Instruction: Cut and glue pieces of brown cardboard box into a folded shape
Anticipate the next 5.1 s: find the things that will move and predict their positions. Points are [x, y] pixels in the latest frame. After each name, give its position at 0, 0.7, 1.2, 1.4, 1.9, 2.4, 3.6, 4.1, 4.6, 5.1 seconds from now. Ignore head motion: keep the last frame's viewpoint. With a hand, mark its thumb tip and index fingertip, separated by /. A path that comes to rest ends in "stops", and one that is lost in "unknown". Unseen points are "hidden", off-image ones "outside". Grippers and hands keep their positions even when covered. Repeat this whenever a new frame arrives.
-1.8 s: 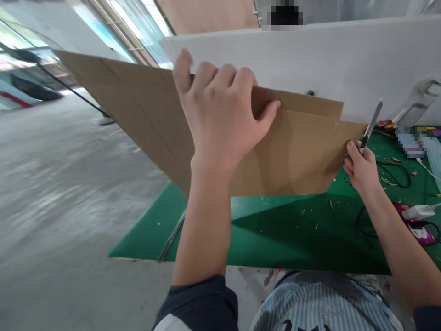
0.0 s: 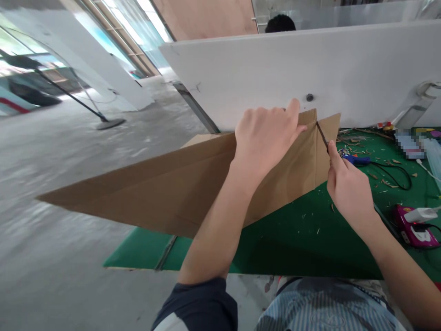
large brown cardboard sheet: [210, 184] [211, 182] [210, 180] [213, 178] stops
utility knife: [327, 145] [323, 140] [322, 149] [318, 136] [317, 144] [319, 151] [321, 166] [322, 176] [321, 180] [318, 174]
left hand: [305, 128]/[292, 119] [304, 126]/[290, 118] [303, 126]/[290, 116] [301, 125]/[290, 114] [300, 123]/[285, 112] stops
right hand: [336, 169]/[328, 142] [331, 163]/[324, 136] [332, 172]/[324, 146] [329, 162]/[321, 135] [329, 169]/[320, 144] [329, 174]/[321, 150] [329, 188]/[323, 166] [332, 199]/[325, 178] [331, 200]/[324, 180] [328, 193]/[320, 172]

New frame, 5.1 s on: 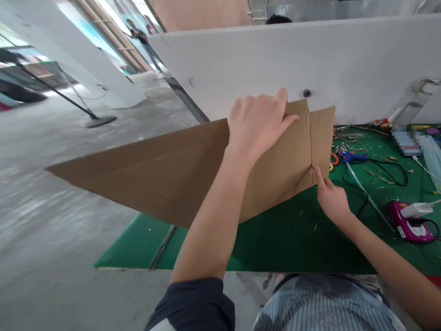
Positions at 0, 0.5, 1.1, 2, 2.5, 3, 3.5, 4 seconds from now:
utility knife: [315, 170] [319, 184] [316, 181] [320, 186] [318, 186] [318, 184] [316, 178] [319, 191]
right hand: [325, 189]/[317, 169] [332, 206]/[321, 186] [328, 200]/[319, 181] [331, 207]/[322, 185] [329, 208]/[321, 185] [328, 204]/[319, 184] [327, 200]/[318, 181] [330, 212]/[321, 192]

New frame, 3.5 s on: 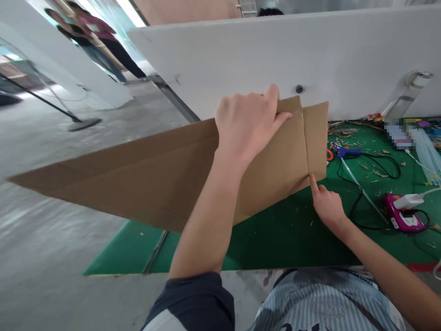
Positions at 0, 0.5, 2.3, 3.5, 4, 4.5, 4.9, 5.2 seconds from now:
large brown cardboard sheet: [196, 170] [198, 174] [256, 183] [256, 183] [256, 180] [300, 95] [298, 105] [313, 92]
utility knife: [310, 176] [313, 188] hidden [337, 155] [357, 149] [381, 142] [315, 129] [306, 122]
narrow printed cardboard strip: hidden hidden [288, 227] [244, 139] [237, 139] [215, 142] stops
left hand: [290, 114]/[271, 103] [291, 115]/[271, 105] [303, 246]/[309, 223] [259, 153]/[255, 144] [254, 135]/[248, 136] [250, 115]/[250, 109] [258, 131]/[261, 125] [258, 141]/[259, 132]
right hand: [322, 197]/[312, 178] [326, 208]/[316, 189] unknown

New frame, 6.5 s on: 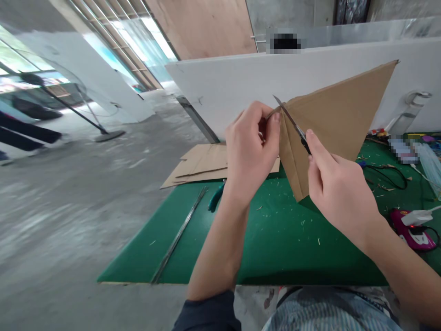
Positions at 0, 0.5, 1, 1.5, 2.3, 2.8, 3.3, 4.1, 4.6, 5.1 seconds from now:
large brown cardboard sheet: [333, 121] [327, 123] [330, 124] [328, 124] [331, 135] [327, 135] [327, 125] [319, 126] [313, 129] [313, 128]
utility knife: [302, 137] [296, 131] [296, 134] [295, 134] [306, 156] [300, 152] [303, 157] [302, 159] [304, 164] [299, 160]
left hand: [280, 116]/[278, 129] [282, 114]/[279, 131] [284, 113]/[280, 129] [285, 114]/[278, 129] [286, 113]/[279, 132] [280, 108]/[273, 127] [283, 136]/[277, 149] [280, 134]/[274, 150] [278, 133]/[271, 150] [279, 135]/[276, 144]
right hand: [315, 165]/[304, 134] [310, 170]/[300, 130] [307, 173]/[300, 131] [306, 171]/[300, 134] [318, 187]/[309, 156] [312, 180]/[304, 151] [313, 183]/[306, 157] [314, 183]/[306, 157] [318, 191]/[308, 166] [313, 185]/[303, 160]

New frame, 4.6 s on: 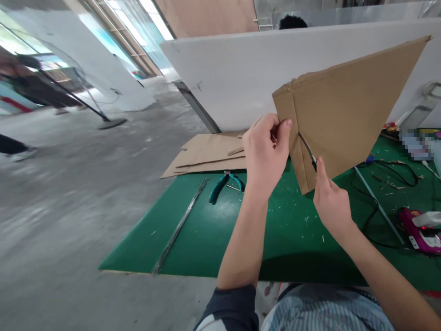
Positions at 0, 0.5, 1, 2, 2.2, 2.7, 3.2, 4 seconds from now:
utility knife: [312, 158] [308, 153] [308, 150] [313, 164] [314, 165] [307, 155] [311, 167] [305, 157]
left hand: [287, 120]/[279, 141] [288, 123]/[284, 134] [291, 140]/[281, 156] [294, 142]/[287, 156] [292, 140]/[283, 154] [290, 139]/[283, 153] [297, 149]/[287, 162] [291, 153]/[285, 163]
right hand: [326, 187]/[317, 159] [322, 181]/[312, 153] [322, 176]/[312, 146] [326, 192]/[318, 163] [326, 189]/[317, 162] [325, 185]/[309, 160] [326, 193]/[313, 169] [323, 183]/[307, 158]

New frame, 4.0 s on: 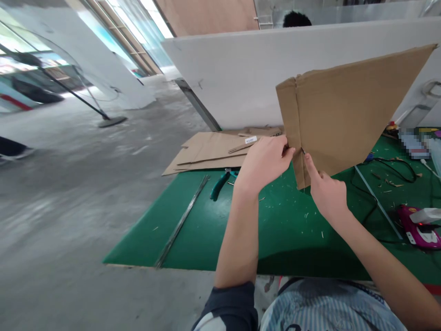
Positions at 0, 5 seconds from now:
large brown cardboard sheet: [346, 112] [326, 108]
utility knife: [305, 154] [304, 176]
left hand: [291, 149]/[285, 159] [292, 133]/[281, 143]
right hand: [322, 180]/[306, 155] [315, 193]/[308, 177]

